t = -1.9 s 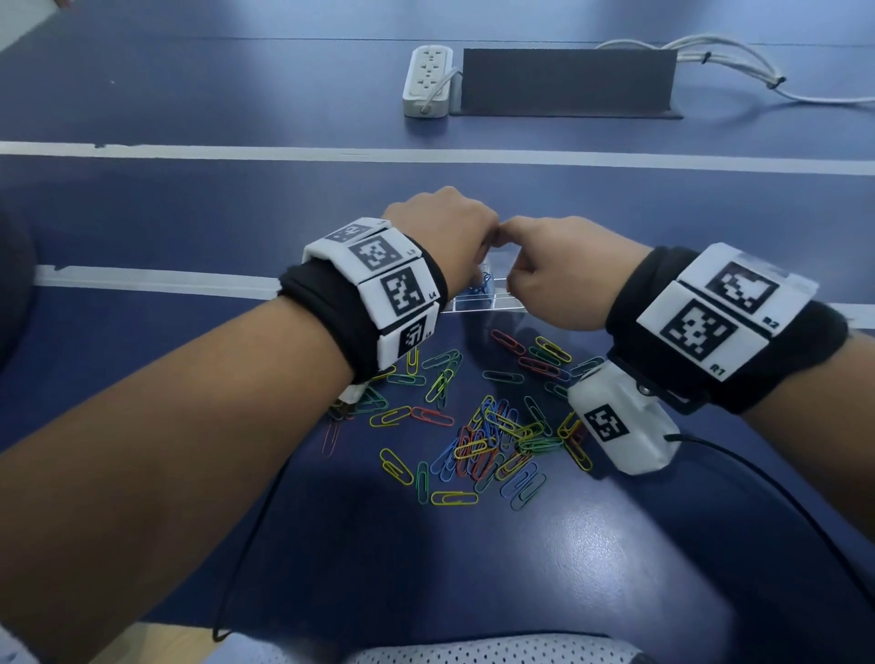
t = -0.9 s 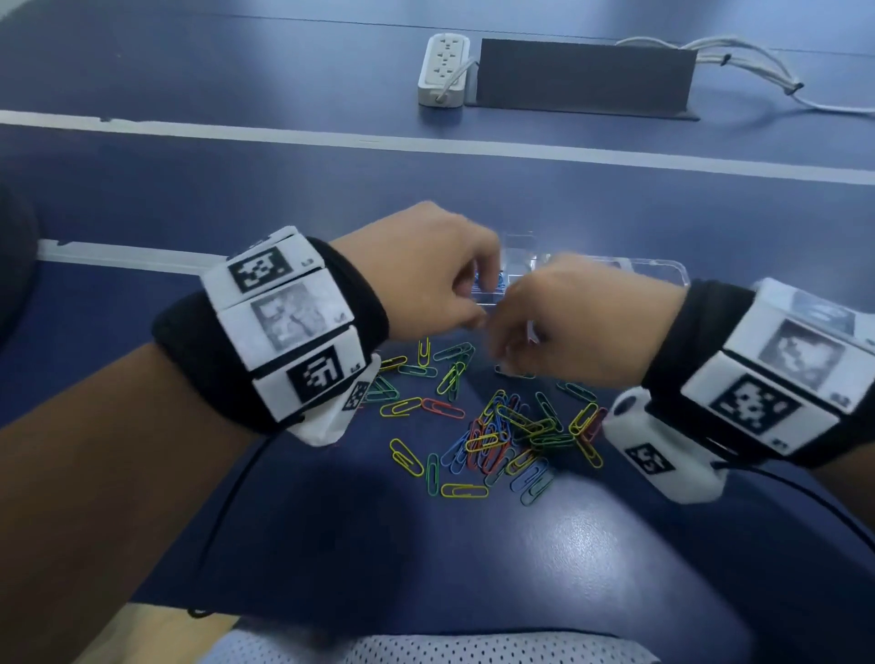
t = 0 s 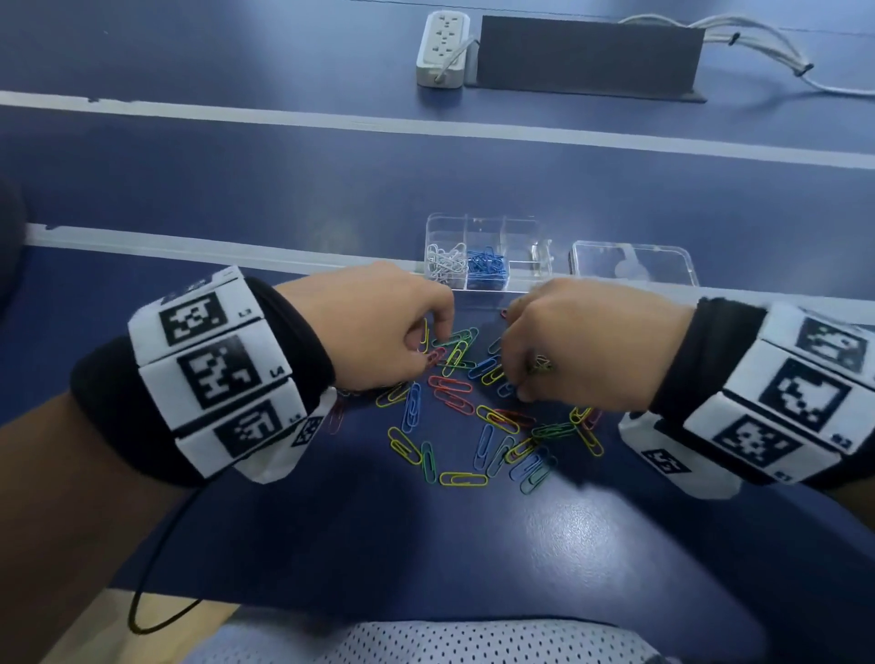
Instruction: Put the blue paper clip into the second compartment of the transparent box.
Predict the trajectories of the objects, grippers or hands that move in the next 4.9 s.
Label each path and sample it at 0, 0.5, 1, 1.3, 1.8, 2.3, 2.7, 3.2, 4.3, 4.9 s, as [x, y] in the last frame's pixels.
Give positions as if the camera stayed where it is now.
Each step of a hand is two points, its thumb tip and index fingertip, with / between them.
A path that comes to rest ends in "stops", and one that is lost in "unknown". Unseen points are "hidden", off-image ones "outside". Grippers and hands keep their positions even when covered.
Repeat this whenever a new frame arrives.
left hand: [429, 351]/[451, 341] [426, 418]/[420, 410] [464, 323]/[486, 349] [505, 375]/[482, 352] [484, 327]/[496, 319] [425, 385]/[425, 383] [413, 414]/[419, 407] [429, 353]/[444, 365] [523, 217]/[543, 231] [520, 238]/[530, 217]
right hand: [511, 383]/[508, 389] [527, 319]/[514, 336] [514, 368]/[511, 376] [538, 337]/[512, 346] [514, 329]/[547, 337] [511, 338]/[529, 342] [519, 247]/[508, 256] [480, 225]/[457, 219] [557, 227]/[542, 240] [556, 244]/[539, 246]

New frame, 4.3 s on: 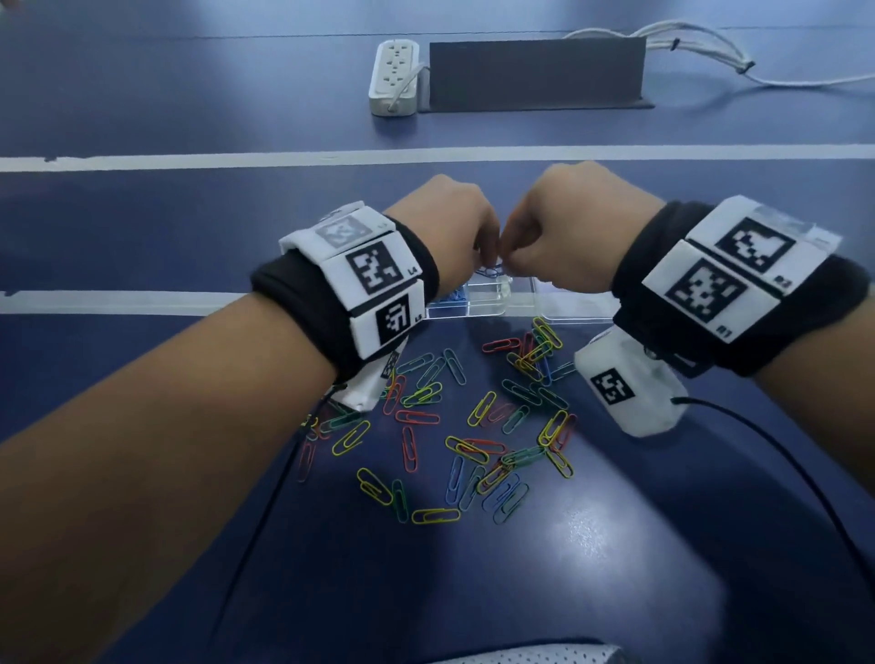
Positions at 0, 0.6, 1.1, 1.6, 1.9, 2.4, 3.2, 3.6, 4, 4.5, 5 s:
left hand: [477, 244]/[499, 255] [474, 265]/[483, 243] [454, 296]/[460, 289] [457, 378]/[439, 374] [457, 482]/[471, 459] [460, 459]/[457, 460] [509, 498]/[510, 451] [475, 440]/[485, 440] [461, 427]/[459, 428] [471, 425]/[454, 423] [477, 424]/[466, 420]
right hand: [509, 252]/[497, 265] [510, 268]/[495, 271] [507, 313]/[492, 324] [534, 362]/[554, 348] [545, 357]/[561, 363] [536, 352]/[521, 349] [537, 358]/[511, 377] [513, 437]/[511, 451] [503, 485]/[493, 494] [514, 475]/[508, 478] [501, 455]/[473, 430]

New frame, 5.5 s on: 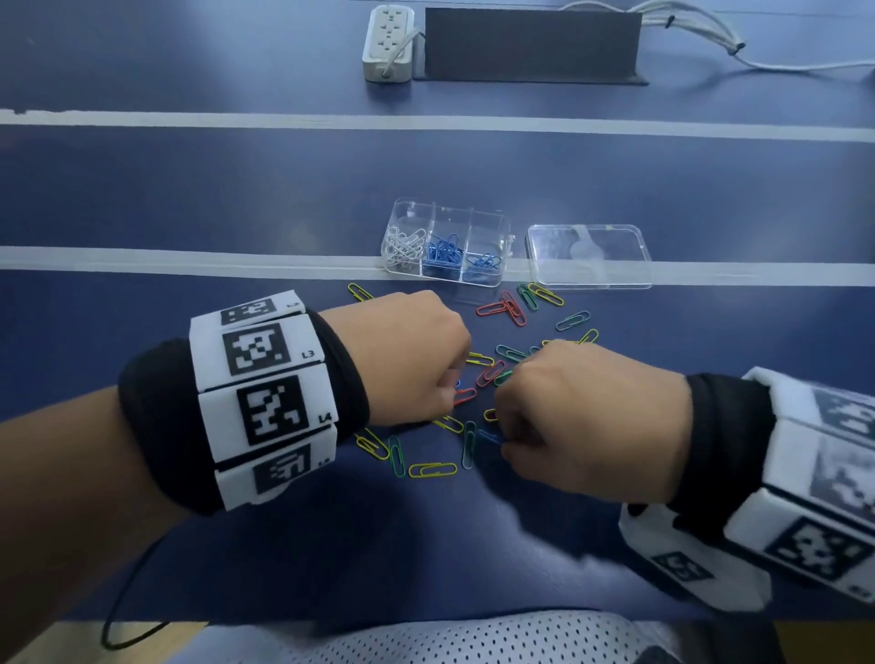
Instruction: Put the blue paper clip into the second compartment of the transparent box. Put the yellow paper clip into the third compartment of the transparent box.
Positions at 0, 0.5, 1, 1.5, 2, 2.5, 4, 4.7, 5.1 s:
transparent compartment box: [446, 244] [446, 244] [446, 244] [446, 244] [469, 259] [490, 259] [441, 237] stops
blue paper clip: [489, 437] [494, 239] hidden hidden hidden hidden hidden hidden hidden
blue paper clip: hidden hidden [439, 393] [454, 394] [504, 243] hidden hidden hidden hidden
yellow paper clip: hidden [561, 420] [561, 420] [561, 420] [561, 420] [561, 420] [561, 420] [601, 389] [583, 372]
left hand: [458, 378]/[444, 384] [453, 381]/[451, 390] [441, 369]/[470, 362] [451, 379]/[448, 385] [502, 228]/[507, 235] [505, 261]/[496, 260] [524, 332]/[514, 323] [530, 371]/[506, 374] [514, 403]/[505, 402]
right hand: [499, 444]/[525, 440] [513, 235]/[510, 243] [459, 238]/[447, 216] [474, 236]/[468, 229] [534, 231]/[519, 232] [560, 257]/[553, 265] [557, 341]/[549, 339] [582, 398]/[585, 399] [548, 358]/[511, 360]

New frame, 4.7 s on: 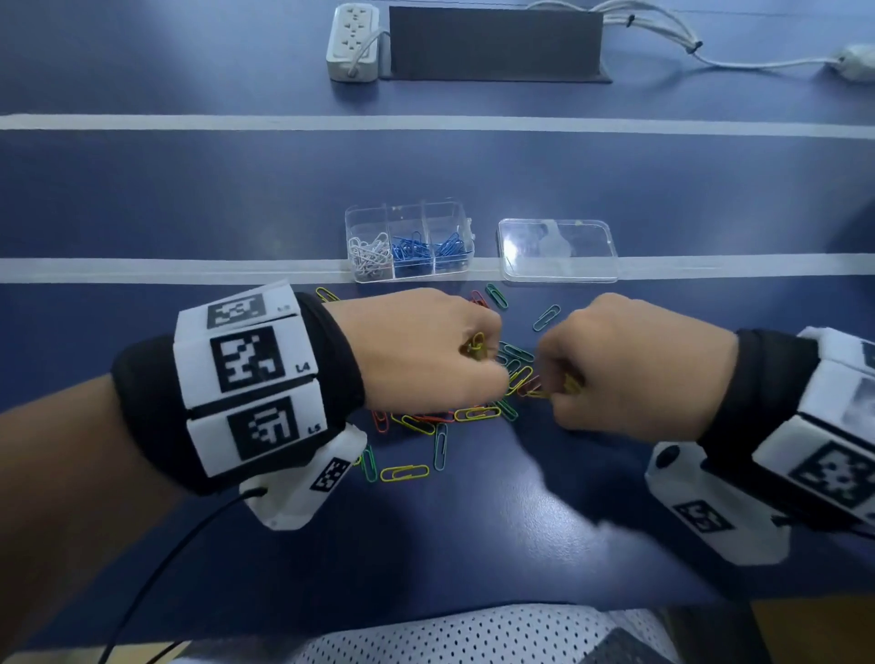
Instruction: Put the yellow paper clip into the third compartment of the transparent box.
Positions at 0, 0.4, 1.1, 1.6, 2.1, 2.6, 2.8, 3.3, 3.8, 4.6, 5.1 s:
yellow paper clip: [328, 296] [328, 296] [328, 296] [328, 296] [328, 296] [328, 296] [328, 296] [328, 296] [318, 287] [217, 331] [226, 353]
yellow paper clip: hidden hidden hidden [352, 333] [352, 333] [352, 333] [352, 333] [352, 333] [352, 333] [352, 307] [346, 321]
yellow paper clip: [477, 413] [481, 417] [430, 347] [341, 201] [341, 199] [342, 198] [352, 196] [365, 229] hidden hidden hidden
yellow paper clip: [569, 385] [550, 369] [519, 342] [439, 280] [369, 226] [371, 228] hidden hidden hidden hidden hidden
left hand: [496, 370]/[473, 374] [484, 403]/[475, 401] [455, 364]/[433, 368] [366, 216]/[364, 220] [377, 225]/[371, 203] [330, 176]/[369, 164] [353, 181]/[373, 155] [342, 181]/[374, 176] [329, 298]/[318, 296] [250, 365]/[242, 352] [274, 391]/[259, 384]
right hand: [550, 395]/[553, 396] [515, 356]/[480, 360] [504, 348]/[481, 356] [411, 189]/[383, 205] [352, 168]/[343, 165] [360, 146]/[332, 150] [377, 154]/[345, 150] [406, 155]/[363, 159] [344, 296]/[318, 308] [354, 307]/[337, 321] [348, 313]/[328, 314]

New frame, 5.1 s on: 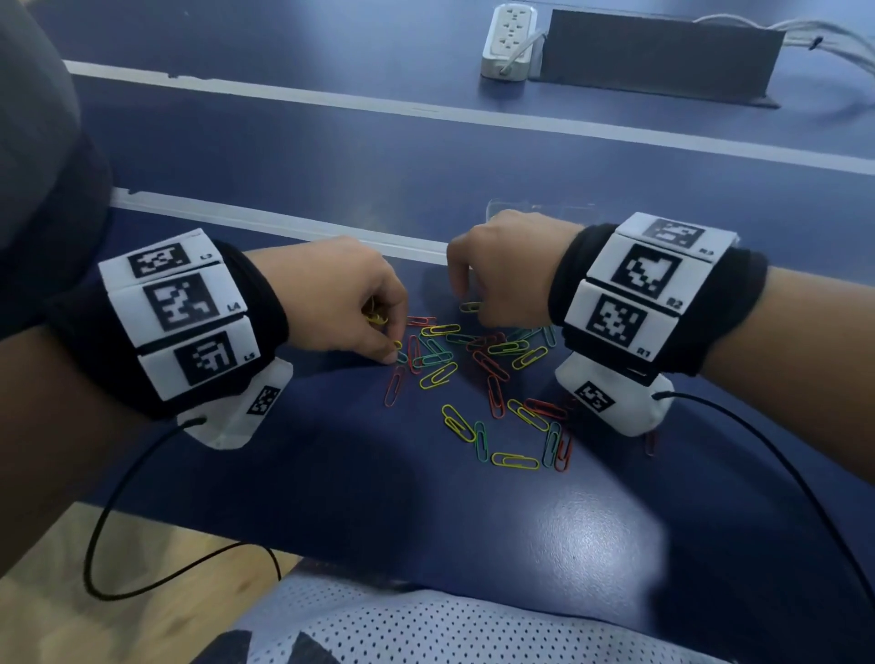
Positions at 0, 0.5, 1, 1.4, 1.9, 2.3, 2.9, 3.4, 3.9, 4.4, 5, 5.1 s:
yellow paper clip: [529, 357] [529, 357] [529, 357] [529, 357] [529, 357] [529, 357] [529, 357] [529, 357] [529, 357] [532, 380] hidden hidden
yellow paper clip: [373, 314] [402, 290] hidden hidden hidden hidden [438, 255] hidden hidden hidden hidden hidden
yellow paper clip: [507, 348] [507, 348] [507, 348] [503, 348] [512, 313] [520, 285] [504, 223] hidden hidden hidden hidden hidden
left hand: [404, 357]/[394, 348] [412, 302]/[424, 309] [460, 336]/[456, 324] [458, 334]/[453, 329] [443, 325]/[434, 331] [454, 328]/[447, 319] [452, 269]/[455, 276] [519, 190]/[541, 195] [521, 204]/[535, 195] [469, 367]/[436, 355] [453, 358]/[447, 355] [456, 360]/[451, 352]
right hand: [480, 299]/[457, 297] [470, 309]/[477, 310] [522, 307]/[487, 327] [514, 346]/[524, 346] [521, 335]/[531, 337] [529, 291]/[527, 292] [508, 197]/[491, 192] [556, 199]/[541, 183] [563, 242]/[538, 246] [536, 362]/[530, 365] [518, 382]/[514, 387] [501, 397]/[516, 385]

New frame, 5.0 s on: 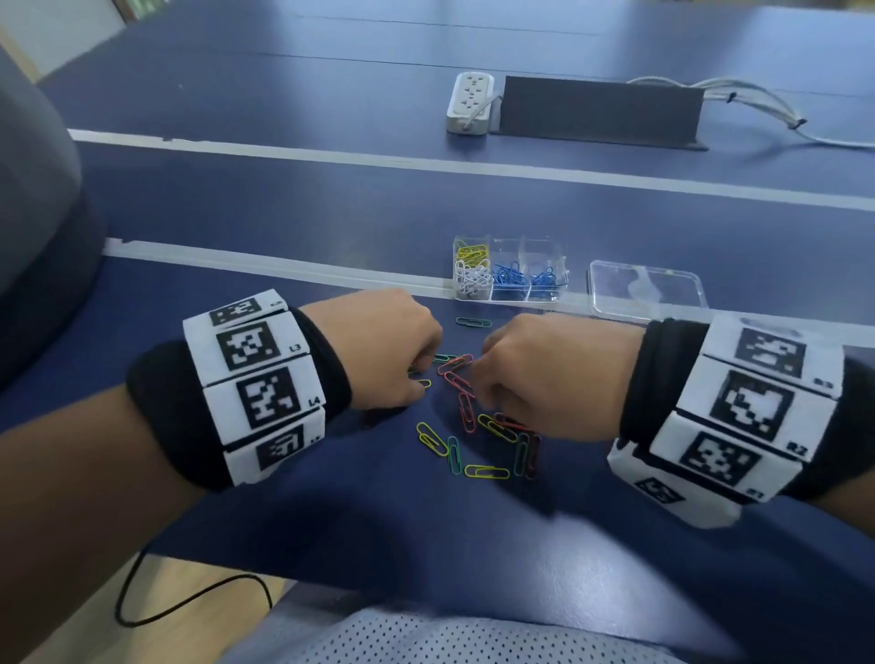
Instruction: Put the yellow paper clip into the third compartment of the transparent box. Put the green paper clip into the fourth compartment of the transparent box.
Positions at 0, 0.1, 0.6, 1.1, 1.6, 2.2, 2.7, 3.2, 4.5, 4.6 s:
pair of yellow paper clips: [432, 438] [432, 438] [432, 438] [432, 438] [432, 438] [433, 438] [442, 406] hidden hidden hidden
left hand: [426, 378]/[421, 375] [429, 379]/[425, 374] [423, 368]/[426, 373] [426, 372]/[429, 371] [417, 369]/[413, 364] [444, 449]/[447, 426] [449, 400]/[456, 414] [448, 231]/[461, 235] [470, 233]/[488, 234] [470, 235]/[486, 238]
right hand: [485, 395]/[484, 402] [471, 410]/[486, 400] [478, 389]/[490, 383] [483, 434]/[472, 432] [469, 454]/[477, 445] [474, 452]/[461, 445] [498, 243]/[481, 249] [454, 220]/[447, 222] [527, 226]/[504, 238] [528, 227]/[502, 238]

